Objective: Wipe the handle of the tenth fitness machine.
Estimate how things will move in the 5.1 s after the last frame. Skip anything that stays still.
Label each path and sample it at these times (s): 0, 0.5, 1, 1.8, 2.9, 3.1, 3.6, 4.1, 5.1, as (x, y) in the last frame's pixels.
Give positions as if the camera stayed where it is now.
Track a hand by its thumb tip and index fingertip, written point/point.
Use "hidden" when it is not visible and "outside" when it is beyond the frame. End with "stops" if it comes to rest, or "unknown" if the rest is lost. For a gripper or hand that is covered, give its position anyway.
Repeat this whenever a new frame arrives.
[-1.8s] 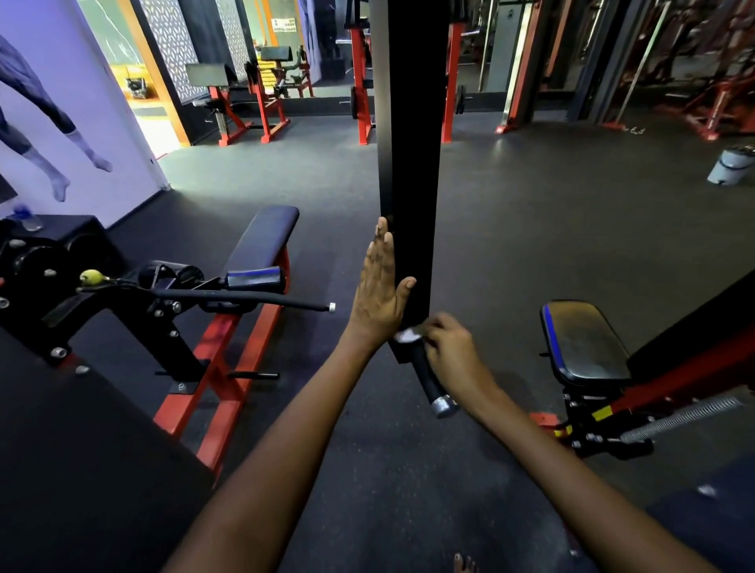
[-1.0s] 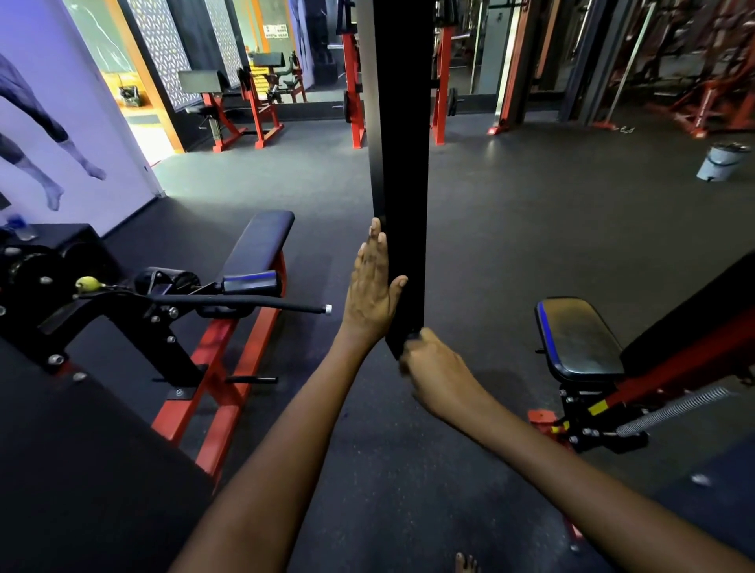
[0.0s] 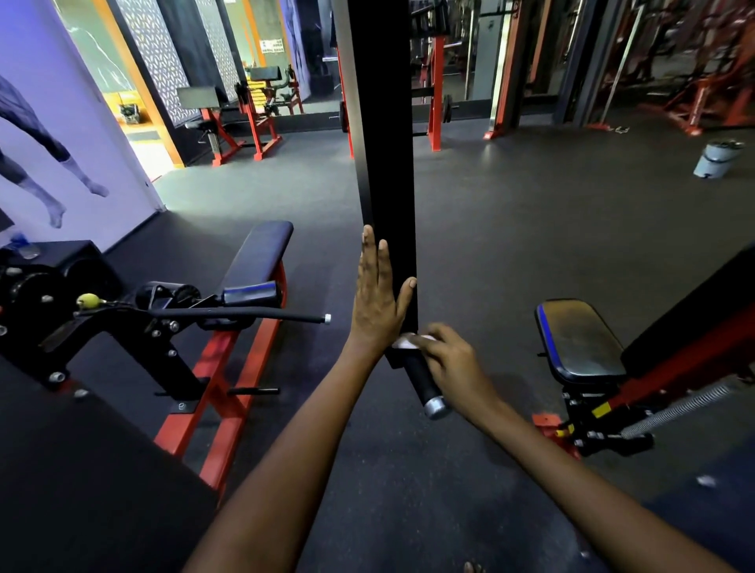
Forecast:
white cleaning wipe: (406, 341) (405, 377) (406, 378) (434, 414) (425, 360) (396, 356) (398, 349) (429, 393) (474, 386)
left hand: (411, 269)/(376, 230) (408, 274)/(380, 231) (407, 276)/(381, 234) (406, 276)/(380, 236) (401, 277)/(369, 238) (401, 275)/(370, 238) (399, 277)/(368, 240) (404, 276)/(373, 238) (414, 287)/(380, 244)
right hand: (429, 352)/(413, 347) (419, 365)/(408, 365) (415, 373)/(401, 373) (456, 417)/(434, 424) (428, 359)/(431, 369) (408, 352)/(393, 355) (412, 380)/(396, 358) (459, 392)/(437, 402) (477, 388)/(465, 387)

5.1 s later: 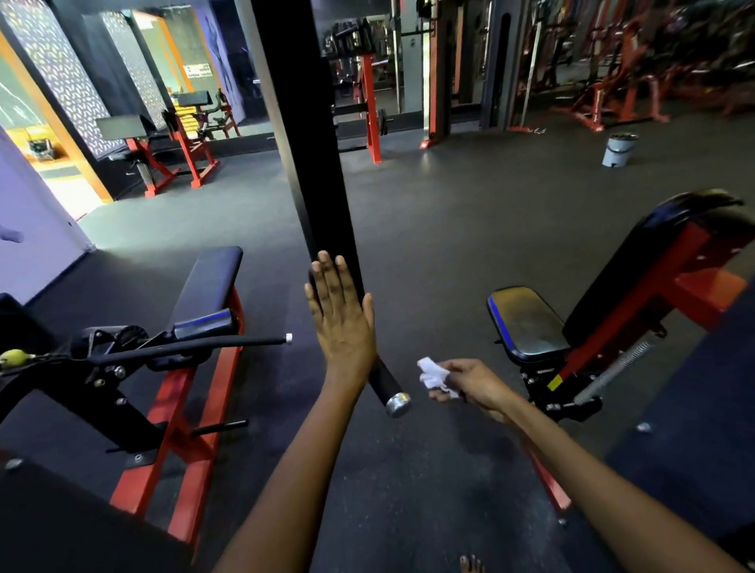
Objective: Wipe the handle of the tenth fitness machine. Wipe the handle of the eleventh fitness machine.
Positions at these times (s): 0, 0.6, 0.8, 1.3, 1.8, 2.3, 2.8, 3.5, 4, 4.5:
white cleaning wipe: (434, 376) (489, 304) (476, 284) (409, 234) (346, 218) (292, 244) (260, 297) (259, 335) (272, 332) (223, 342)
long black cable pull bar: (68, 362) (68, 362) (68, 362) (68, 362) (68, 362) (68, 362) (68, 362) (82, 368) (87, 372) (83, 377)
left hand: (365, 292)/(326, 254) (443, 299)/(427, 290) (445, 288)/(429, 279) (394, 235)/(380, 232) (335, 223)/(321, 223) (298, 261)/(282, 268) (288, 315)/(279, 329) (281, 327)/(278, 339) (284, 331)/(282, 344) (277, 333)/(277, 348)
right hand: (437, 378)/(426, 379) (500, 309)/(495, 308) (489, 283)/(483, 285) (418, 231)/(415, 235) (351, 214)/(351, 219) (295, 240)/(294, 243) (262, 290)/(259, 297) (262, 327)/(263, 338) (276, 327)/(274, 332) (220, 340)/(224, 342)

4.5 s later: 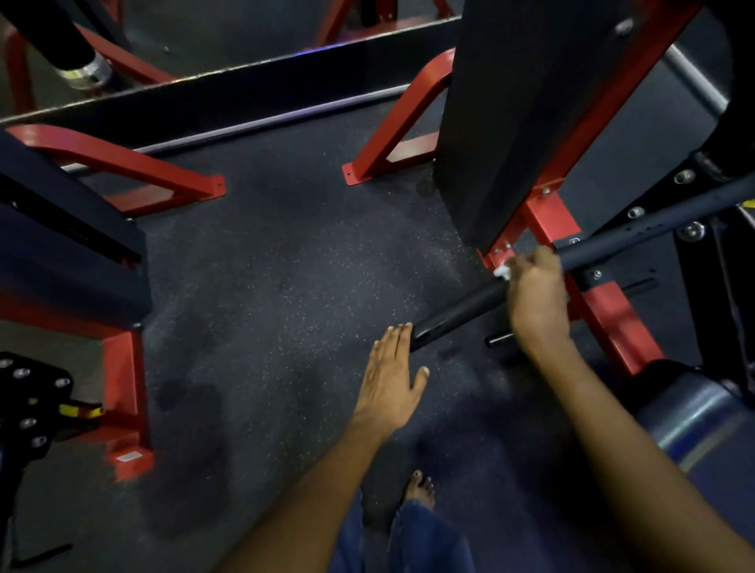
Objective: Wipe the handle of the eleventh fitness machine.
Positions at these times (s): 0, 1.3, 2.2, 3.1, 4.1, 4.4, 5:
white cleaning wipe: (504, 271) (503, 278) (504, 292) (605, 229) (694, 204) (754, 180) (643, 216)
long black cable pull bar: (737, 191) (709, 204) (713, 201) outside outside stops
left hand: (424, 360)/(402, 317) (422, 366)/(397, 321) (421, 367)/(396, 331) (521, 307)/(491, 270) (565, 288)/(521, 253) stops
right hand: (514, 270)/(504, 272) (502, 282)/(500, 278) (484, 313)/(485, 315) (591, 247)/(581, 249) (685, 219)/(674, 225) outside/(741, 183) (653, 228)/(628, 228)

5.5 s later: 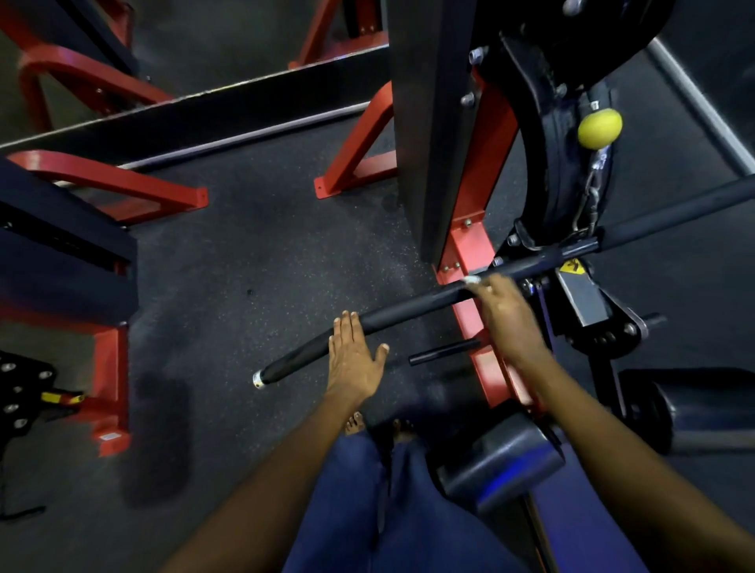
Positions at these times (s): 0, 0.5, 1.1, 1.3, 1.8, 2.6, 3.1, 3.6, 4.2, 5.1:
white cleaning wipe: (472, 281) (532, 272) (482, 272) (533, 248) (485, 273) (475, 277) (475, 286) (458, 279) (430, 290) hidden
left hand: (381, 339)/(347, 310) (386, 338)/(347, 310) (386, 340)/(348, 313) (383, 343)/(349, 313) (381, 343)/(349, 312) (378, 348)/(350, 312) (378, 349)/(350, 314) (380, 350)/(350, 314) (382, 346)/(349, 314) (344, 360)/(320, 323)
right hand: (470, 298)/(467, 297) (536, 284)/(537, 265) (488, 288)/(481, 278) (539, 279)/(538, 264) (479, 285)/(478, 281) (473, 291)/(464, 288) (471, 291)/(463, 300) (445, 290)/(445, 290) (440, 307)/(431, 295) (397, 319)/(391, 311)

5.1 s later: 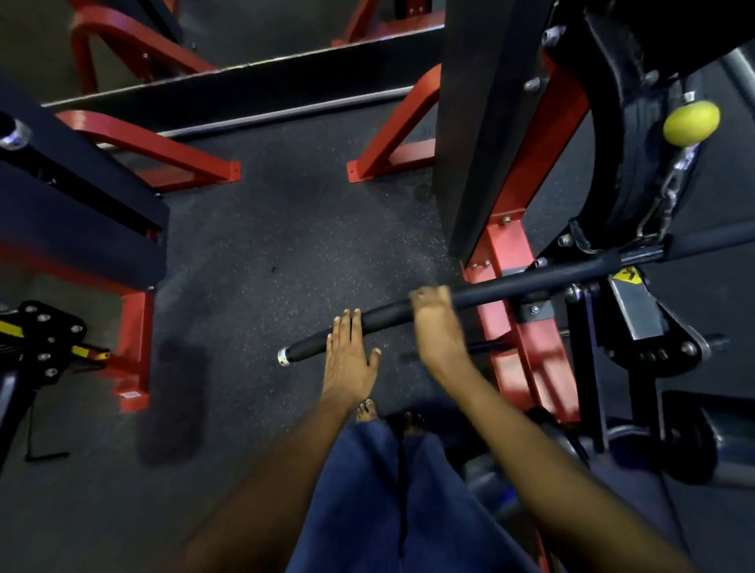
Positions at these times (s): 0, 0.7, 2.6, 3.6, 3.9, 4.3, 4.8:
white cleaning wipe: hidden (423, 300) (516, 304) (504, 296) (432, 283) (419, 287) (387, 277)
long black cable pull bar: (642, 254) (634, 256) (645, 255) (660, 259) (661, 263) (664, 271) (649, 266)
left hand: (373, 347)/(352, 307) (365, 348)/(348, 310) (392, 337)/(376, 297) (350, 308)/(334, 272) (342, 287)/(330, 251) (326, 273)/(313, 239) (277, 271)/(276, 242)
right hand: (433, 311)/(427, 302) (432, 320)/(423, 312) (518, 308)/(527, 294) (481, 304)/(508, 288) (451, 301)/(441, 280) (400, 290)/(428, 279) (398, 290)/(392, 274)

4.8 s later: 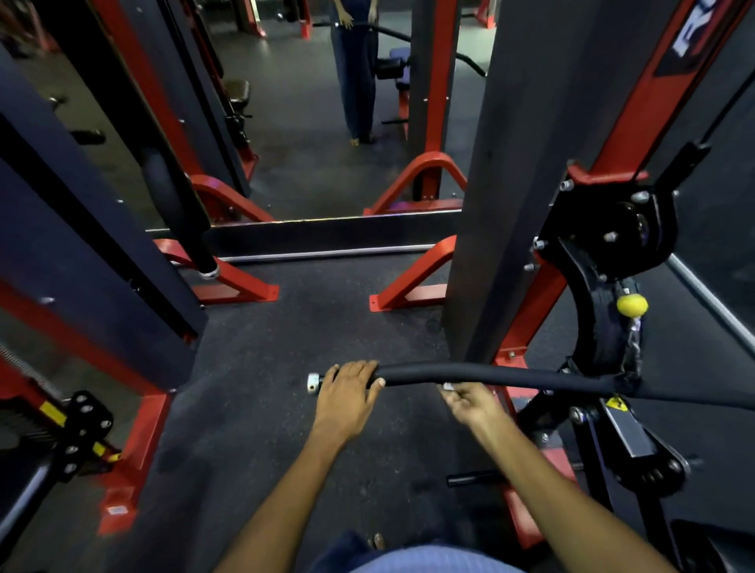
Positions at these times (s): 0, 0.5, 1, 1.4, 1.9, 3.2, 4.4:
white cleaning wipe: (448, 386) (451, 384) (447, 389) (383, 372) (404, 372) (513, 381) (552, 374)
long black cable pull bar: (623, 386) (608, 391) (604, 389) (605, 388) (604, 387) (603, 383) (606, 380)
left hand: (378, 374)/(373, 354) (354, 371)/(352, 353) (347, 375)/(342, 361) (342, 381)/(339, 369) (343, 392)/(338, 379) (378, 406)/(360, 381) (385, 410)/(367, 388)
right hand: (455, 397)/(453, 384) (447, 401)/(454, 385) (435, 402)/(447, 384) (388, 375)/(385, 373) (392, 382)/(391, 388) (525, 387)/(518, 383) (564, 383)/(562, 390)

